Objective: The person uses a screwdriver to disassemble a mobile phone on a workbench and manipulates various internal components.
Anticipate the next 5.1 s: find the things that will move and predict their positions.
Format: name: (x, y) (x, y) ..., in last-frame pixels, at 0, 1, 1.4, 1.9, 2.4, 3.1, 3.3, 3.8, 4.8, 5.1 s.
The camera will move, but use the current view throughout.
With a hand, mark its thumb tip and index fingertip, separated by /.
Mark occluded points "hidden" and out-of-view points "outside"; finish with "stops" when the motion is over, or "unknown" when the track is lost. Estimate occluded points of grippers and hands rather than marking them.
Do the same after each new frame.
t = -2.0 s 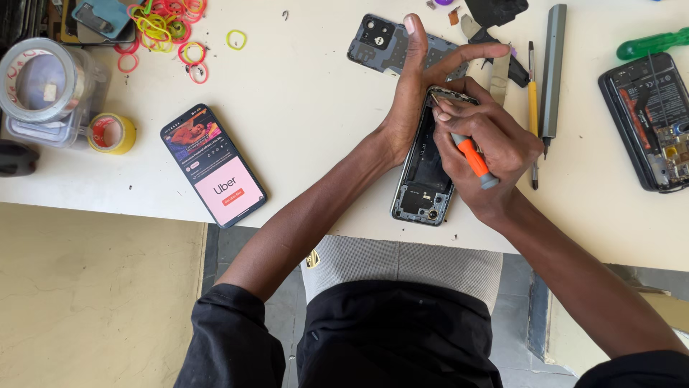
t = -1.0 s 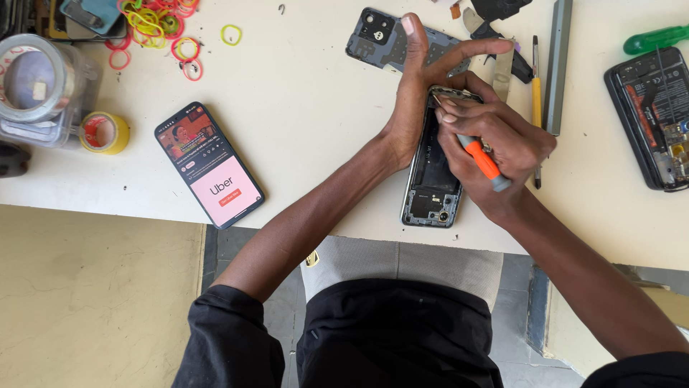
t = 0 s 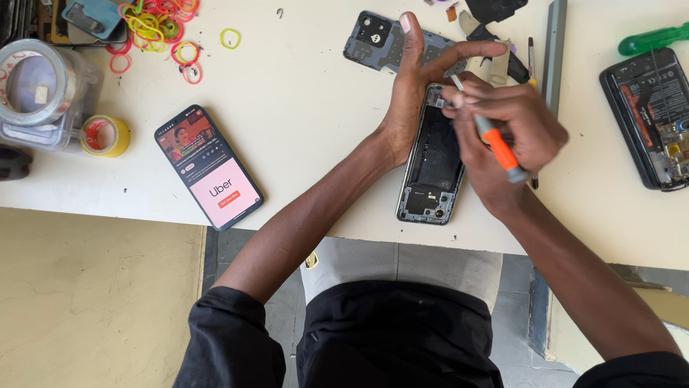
opened phone with blue-gray frame: (436, 155) (444, 151) (443, 156) (447, 157) (442, 161) (443, 161) (442, 160) (443, 137) (449, 138) (455, 102)
orange and gray screwdriver: (493, 137) (530, 120) (504, 115) (538, 95) (560, 49) (584, 65) (547, 87) (560, 71) (520, 57) (514, 87)
left hand: (397, 35)/(497, 52) (476, 78)/(476, 80) (479, 86)/(481, 81) (487, 89)/(473, 92) (484, 102)/(471, 101) (448, 27)/(492, 39) (459, 37)/(487, 51) (417, 19)/(467, 41) (465, 98)/(478, 56) (447, 58)/(460, 16)
right hand: (460, 97)/(472, 100) (491, 83)/(513, 85) (460, 96)/(493, 89) (493, 80)/(511, 76) (516, 57)/(527, 45) (535, 58)/(549, 62) (499, 77)/(519, 70) (528, 63)/(542, 59) (513, 66)/(512, 50) (468, 97)/(491, 65)

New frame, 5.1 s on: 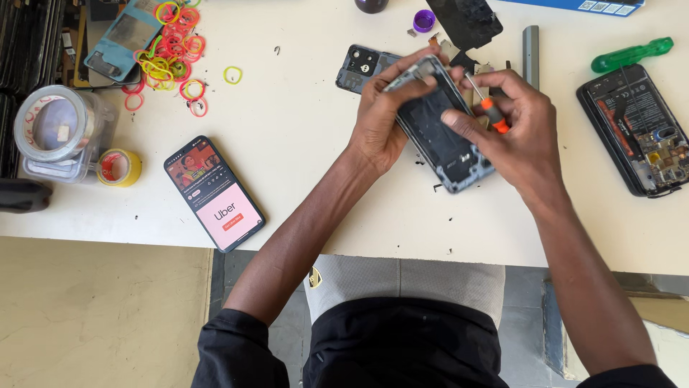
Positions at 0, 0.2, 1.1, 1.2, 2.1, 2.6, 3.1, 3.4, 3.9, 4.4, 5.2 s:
opened phone with blue-gray frame: (439, 125) (448, 118) (459, 80) (460, 84) (456, 98) (454, 102) (457, 101) (453, 95) (460, 100) stops
orange and gray screwdriver: (491, 109) (510, 103) (474, 132) (472, 133) hidden hidden hidden hidden hidden hidden hidden
left hand: (427, 88)/(436, 51) (406, 53)/(460, 58) (421, 82)/(449, 43) (424, 83)/(449, 38) (389, 64)/(455, 52) (391, 67)/(455, 56) (401, 63)/(457, 56) (392, 67)/(445, 51) (401, 66)/(457, 58) stops
right hand: (451, 120)/(469, 91) (471, 113)/(481, 89) (446, 125)/(427, 116) (441, 127)/(425, 116) (430, 131)/(414, 127) (433, 139)/(410, 131) (436, 138)/(411, 134) (440, 118)/(427, 126) (438, 133)/(422, 131) (437, 129)/(422, 132) (440, 133)/(419, 139)

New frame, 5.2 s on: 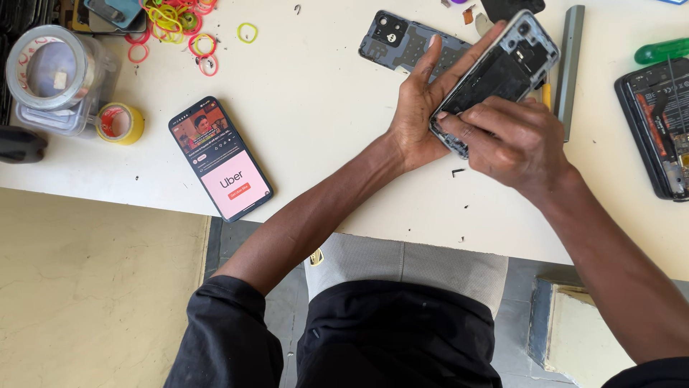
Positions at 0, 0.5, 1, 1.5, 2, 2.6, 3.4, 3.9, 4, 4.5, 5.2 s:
opened phone with blue-gray frame: (495, 83) (498, 80) (503, 81) (503, 88) (504, 85) (504, 85) (511, 85) (507, 88) (507, 86) (503, 90) (503, 79)
orange and gray screwdriver: hidden hidden hidden hidden hidden hidden (499, 153) (498, 135) (498, 133) (510, 127) hidden
left hand: (434, 43)/(497, 32) (434, 39)/(504, 27) (447, 38)/(511, 29) (461, 48)/(516, 37) (459, 51)/(512, 35) (465, 47)/(517, 37) (466, 56)/(517, 35) (464, 53)/(517, 38) (464, 49)/(518, 35) (457, 48)/(514, 37) (446, 37)/(514, 24)
right hand: (470, 116)/(447, 121) (457, 113)/(457, 109) (473, 112)/(459, 123) (477, 119)/(457, 126) (479, 118)/(471, 128) (475, 119)/(464, 129) (461, 143)/(475, 136) (460, 136)/(475, 126) (459, 131)/(472, 123) (474, 113)/(473, 107) (462, 129)/(460, 122)

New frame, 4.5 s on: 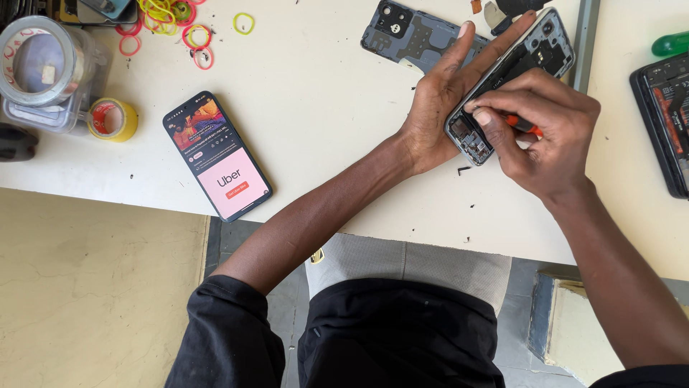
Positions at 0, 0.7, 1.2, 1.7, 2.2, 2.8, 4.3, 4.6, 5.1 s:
orange and gray screwdriver: (516, 122) hidden hidden hidden hidden hidden hidden (489, 124) (495, 123)
left hand: (462, 36)/(522, 25) (451, 24)/(523, 11) (458, 36)/(524, 14) (467, 42)/(533, 22) (471, 40)/(542, 26) (435, 21)/(543, 22) (461, 36)/(535, 32) (462, 36)/(541, 31) (450, 36)/(539, 42)
right hand: (479, 106)/(477, 100) (465, 123)/(464, 115) (454, 119)/(469, 112) (450, 119)/(473, 110) (448, 112)/(471, 113) (459, 114)/(458, 99) (438, 117)/(466, 110) (443, 118)/(472, 108) (460, 108)/(476, 104)

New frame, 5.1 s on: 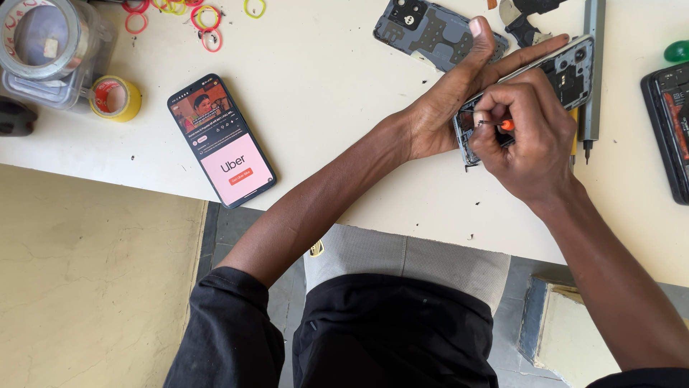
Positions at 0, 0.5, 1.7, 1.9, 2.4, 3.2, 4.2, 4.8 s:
opened phone with blue-gray frame: (525, 93) (523, 94) (523, 85) (526, 86) (527, 91) (521, 87) (505, 47) (501, 49)
orange and gray screwdriver: (507, 126) (522, 130) hidden hidden (503, 123) (526, 122) (520, 134) hidden
left hand: (467, 36)/(554, 48) (456, 21)/(555, 41) (476, 31)/(551, 41) (472, 36)/(554, 42) (470, 38)/(551, 43) (444, 11)/(551, 34) (466, 19)/(530, 35) (470, 23)/(522, 41)
right hand: (472, 110)/(488, 107) (464, 123)/(478, 95) (466, 112)/(486, 110) (465, 112)/(486, 109) (480, 110)/(496, 107) (493, 108)/(517, 116) (476, 124)/(458, 109) (475, 131)/(460, 120)

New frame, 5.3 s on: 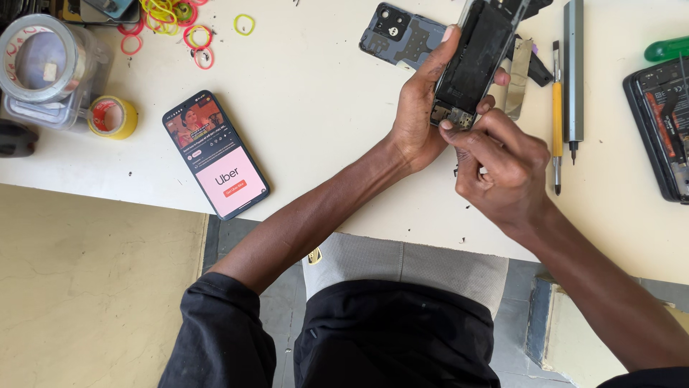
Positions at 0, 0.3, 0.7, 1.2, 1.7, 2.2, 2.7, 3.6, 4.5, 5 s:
opened phone with blue-gray frame: (479, 58) (470, 58) (462, 52) (465, 55) (471, 56) (473, 61) (472, 62) (474, 59) (483, 59) (484, 57)
orange and gray screwdriver: hidden hidden hidden (494, 156) (502, 155) hidden hidden (499, 150) (495, 140) (498, 141)
left hand: (445, 33)/(497, 49) (437, 36)/(492, 49) (424, 33)/(480, 52) (428, 37)/(486, 45) (439, 33)/(495, 43) (437, 47)/(488, 56) (436, 49)/(489, 71) (436, 42)/(494, 50) (449, 49)/(508, 37) (451, 48)/(507, 39)
right hand: (459, 132)/(448, 131) (458, 132)/(447, 132) (463, 130)/(446, 125) (456, 119)/(459, 113) (461, 130)/(458, 124) (463, 133)/(459, 135) (463, 133)/(454, 138) (460, 132)/(463, 118) (460, 121)/(467, 125) (464, 124)/(471, 127)

